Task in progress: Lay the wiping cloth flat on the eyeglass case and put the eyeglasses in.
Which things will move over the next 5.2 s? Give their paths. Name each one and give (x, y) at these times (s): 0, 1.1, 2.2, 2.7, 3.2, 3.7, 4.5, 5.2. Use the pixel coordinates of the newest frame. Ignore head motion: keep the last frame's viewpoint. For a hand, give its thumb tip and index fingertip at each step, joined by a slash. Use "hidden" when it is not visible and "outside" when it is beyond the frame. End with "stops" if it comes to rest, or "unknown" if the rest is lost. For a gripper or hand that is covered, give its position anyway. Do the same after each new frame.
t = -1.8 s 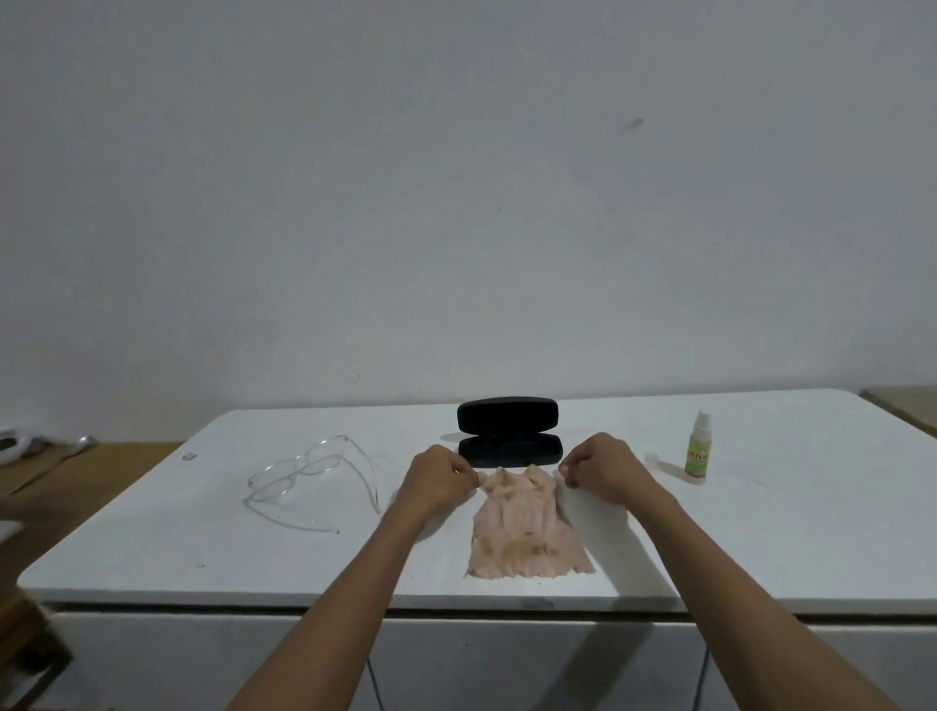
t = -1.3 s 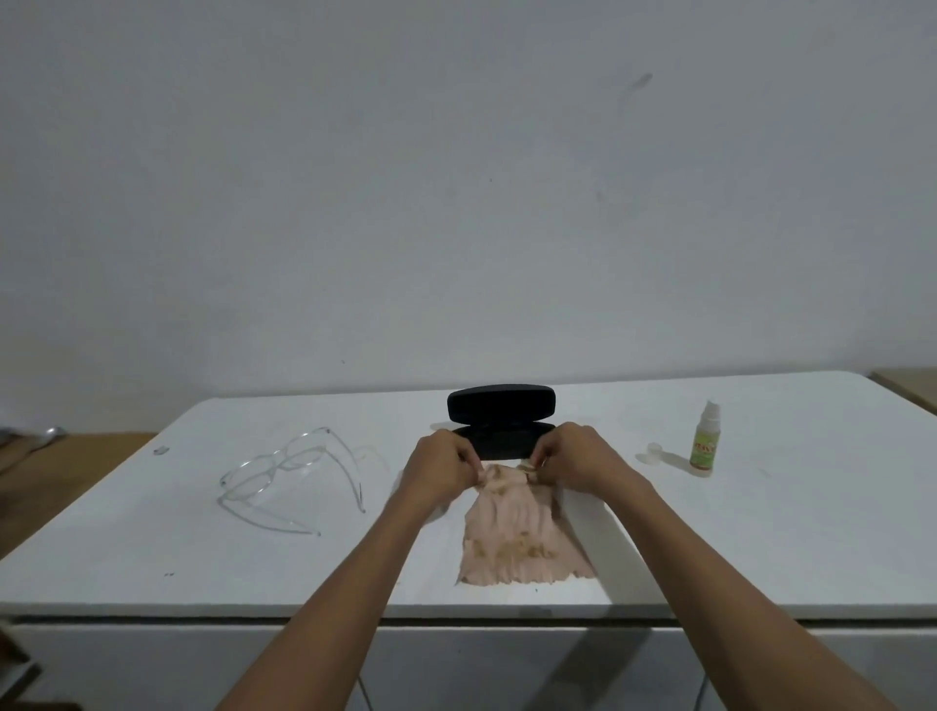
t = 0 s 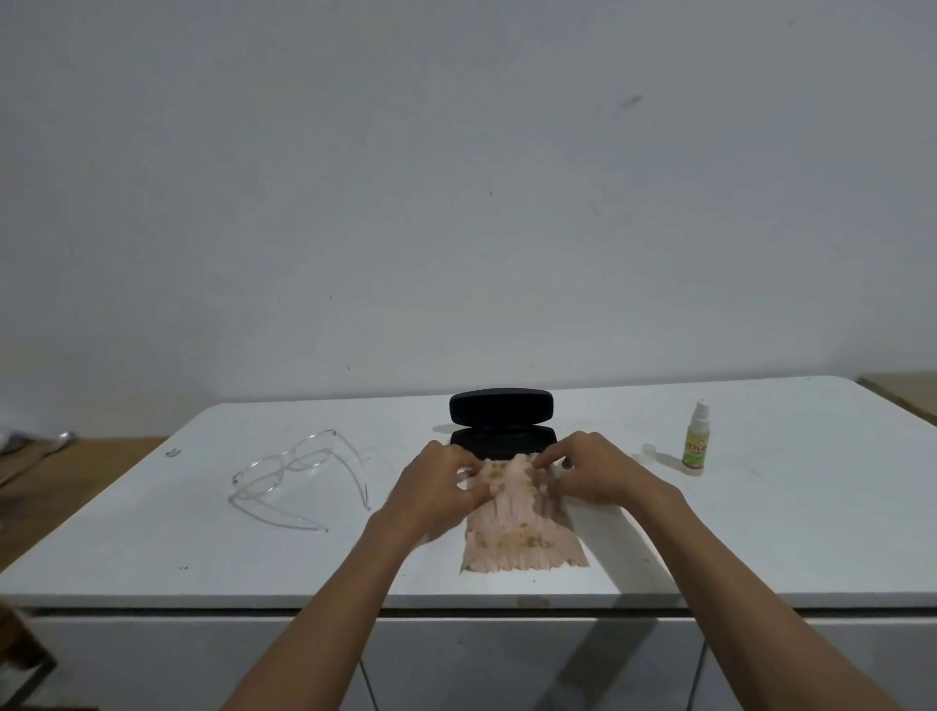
clear-framed eyeglasses: (287, 466) (287, 466) (499, 480) (515, 500) stops
left hand: (497, 485)/(485, 471) (264, 513)/(271, 488) (452, 446)/(451, 437) (466, 478)/(474, 453) (470, 468)/(469, 469) (471, 475)/(472, 473) (443, 475)/(477, 483) (449, 547)/(460, 534)
right hand: (544, 485)/(532, 468) (376, 476)/(348, 459) (558, 415)/(541, 411) (589, 450)/(566, 439) (555, 467)/(549, 463) (558, 471)/(558, 473) (575, 462)/(551, 478) (594, 517)/(592, 519)

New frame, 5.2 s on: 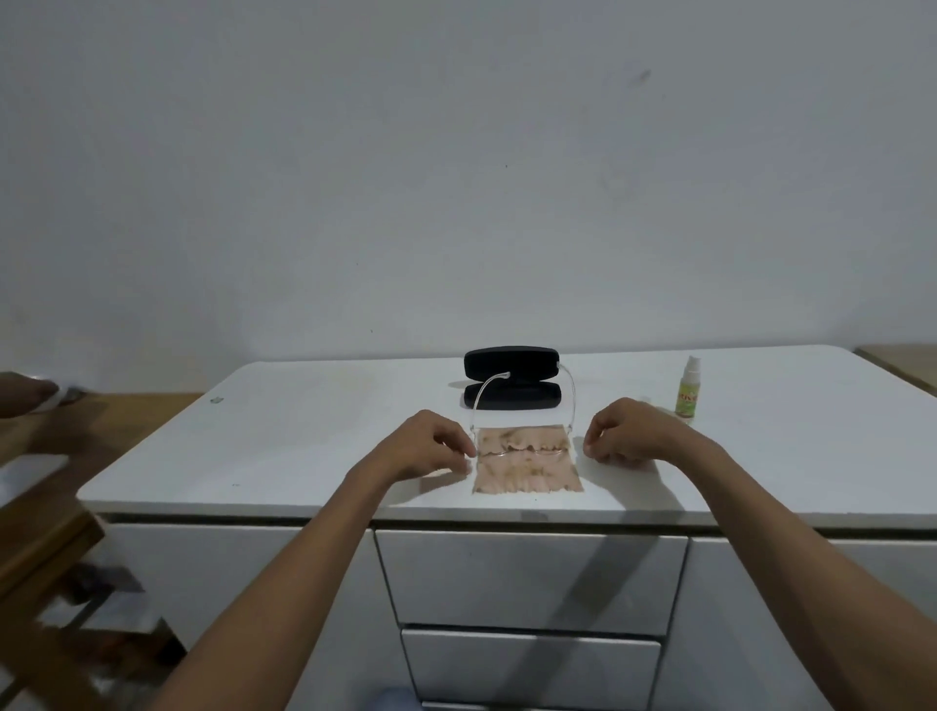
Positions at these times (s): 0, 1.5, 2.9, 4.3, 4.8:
peach wiping cloth: (526, 460) (526, 460) (518, 438) (505, 386) (505, 393)
clear-framed eyeglasses: (524, 447) (523, 428) (520, 429) (507, 379) (508, 385)
left hand: (462, 472)/(472, 462) (478, 422)/(477, 415) (502, 453)/(502, 420) (485, 391)/(491, 370) (471, 389)/(489, 379)
right hand: (591, 453)/(589, 455) (569, 402)/(583, 397) (536, 453)/(534, 415) (528, 394)/(517, 367) (531, 385)/(518, 374)

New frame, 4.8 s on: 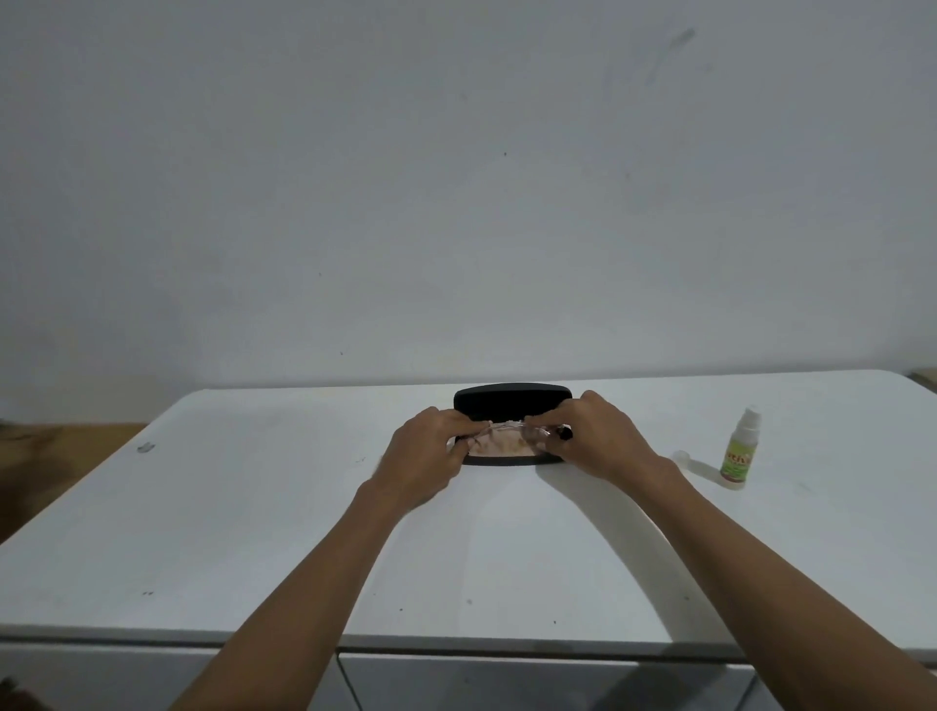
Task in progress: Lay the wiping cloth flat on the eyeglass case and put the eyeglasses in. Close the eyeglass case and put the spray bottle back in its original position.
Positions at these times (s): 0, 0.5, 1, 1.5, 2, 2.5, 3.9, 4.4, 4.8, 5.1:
black eyeglass case: (512, 418) (512, 418) (513, 423) (514, 439) (511, 439) (507, 393) (505, 382) stops
small clear bottle cap: (681, 457) (681, 457) (681, 457) (681, 457) (681, 457) (681, 457) hidden (719, 390) (750, 409) (753, 411)
left hand: (463, 438)/(486, 423) (466, 435)/(474, 423) (482, 378)/(484, 403) (476, 457)/(480, 426) (475, 467)/(478, 421) (473, 417)/(478, 381) (690, 480)/(705, 448) (736, 400)/(728, 386) (752, 419)/(761, 408) (753, 425)/(761, 413)
right hand: (539, 434)/(521, 418) (548, 427)/(538, 410) (546, 381)/(543, 397) (554, 452)/(552, 432) (548, 461)/(550, 437) (537, 409)/(536, 386) (734, 426)/(755, 392) (737, 444)/(746, 431) (736, 452)/(741, 440) (737, 452)/(742, 442)

